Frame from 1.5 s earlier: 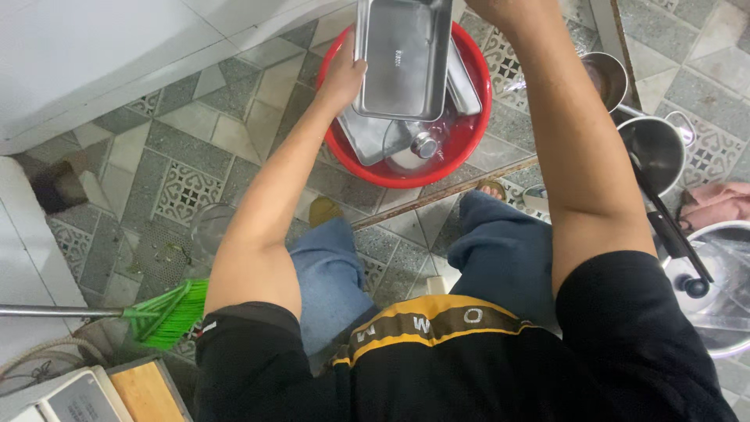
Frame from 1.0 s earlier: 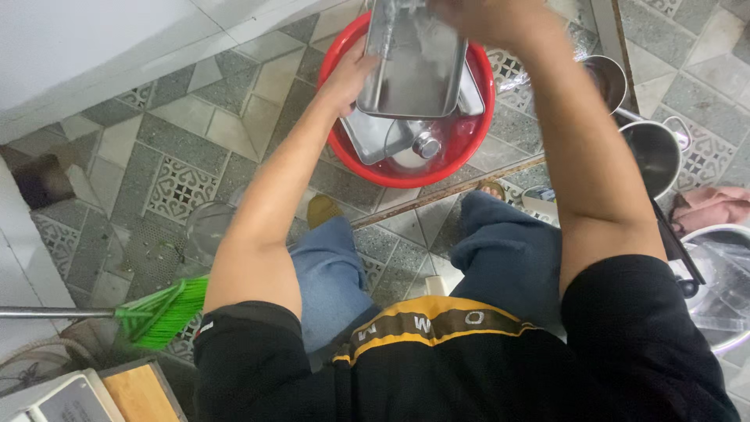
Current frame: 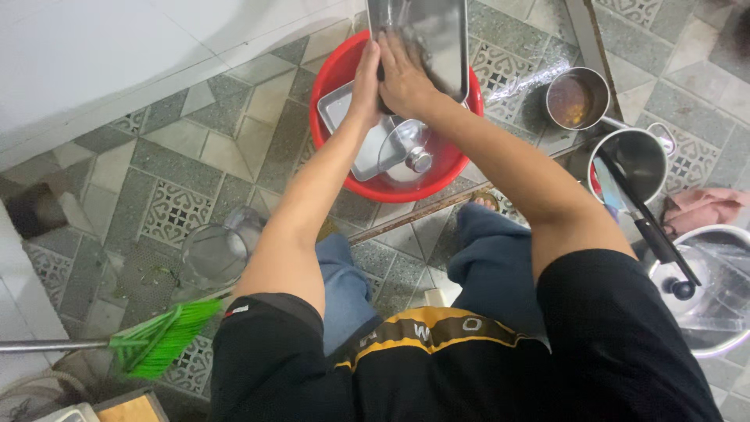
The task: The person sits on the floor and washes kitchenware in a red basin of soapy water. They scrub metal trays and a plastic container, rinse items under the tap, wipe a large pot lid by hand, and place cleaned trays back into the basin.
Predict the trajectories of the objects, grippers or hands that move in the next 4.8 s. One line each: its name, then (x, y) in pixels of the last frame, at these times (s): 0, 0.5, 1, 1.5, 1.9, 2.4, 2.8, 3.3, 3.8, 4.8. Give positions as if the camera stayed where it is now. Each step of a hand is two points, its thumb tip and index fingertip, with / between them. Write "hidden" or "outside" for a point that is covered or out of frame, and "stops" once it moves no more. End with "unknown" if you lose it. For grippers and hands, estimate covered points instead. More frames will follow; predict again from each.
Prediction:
deep rectangular metal tray: (422, 47) (413, 47) (455, 61) (395, 58) (411, 75) (392, 70) (383, 55) (402, 57) (397, 81) (400, 66)
left hand: (373, 30)/(377, 22) (364, 20)/(383, 13) (409, 42)/(410, 38) (367, 61)/(357, 30) (394, 105)/(393, 79) (358, 14)/outside (349, 25)/outside (393, 94)/(392, 79) (356, 52)/(354, 34) (365, 37)/(365, 35)
right hand: (369, 73)/(369, 12) (368, 103)/(361, 51) unknown

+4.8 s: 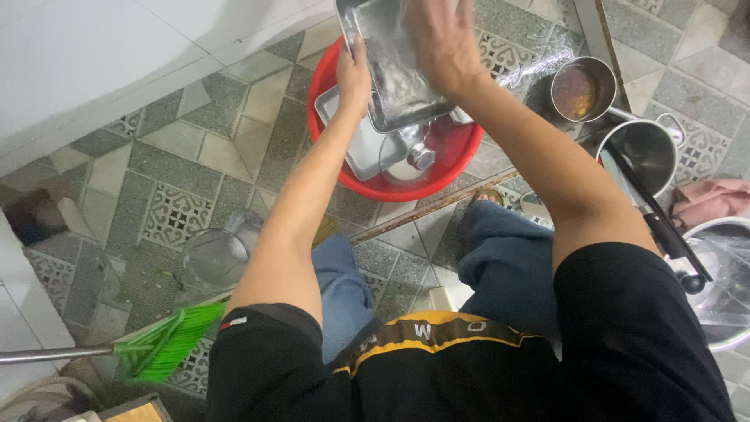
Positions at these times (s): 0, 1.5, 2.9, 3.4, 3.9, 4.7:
deep rectangular metal tray: (398, 59) (389, 60) (412, 39) (422, 51) (404, 29) (393, 39)
left hand: (361, 29)/(362, 27) (361, 24)/(356, 37) outside (358, 13)/(373, 19) (332, 10)/(359, 8) (315, 22)/(334, 24)
right hand: (409, 38)/outside (415, 112)/(403, 87) (366, 22)/outside outside (336, 46)/(322, 5) outside

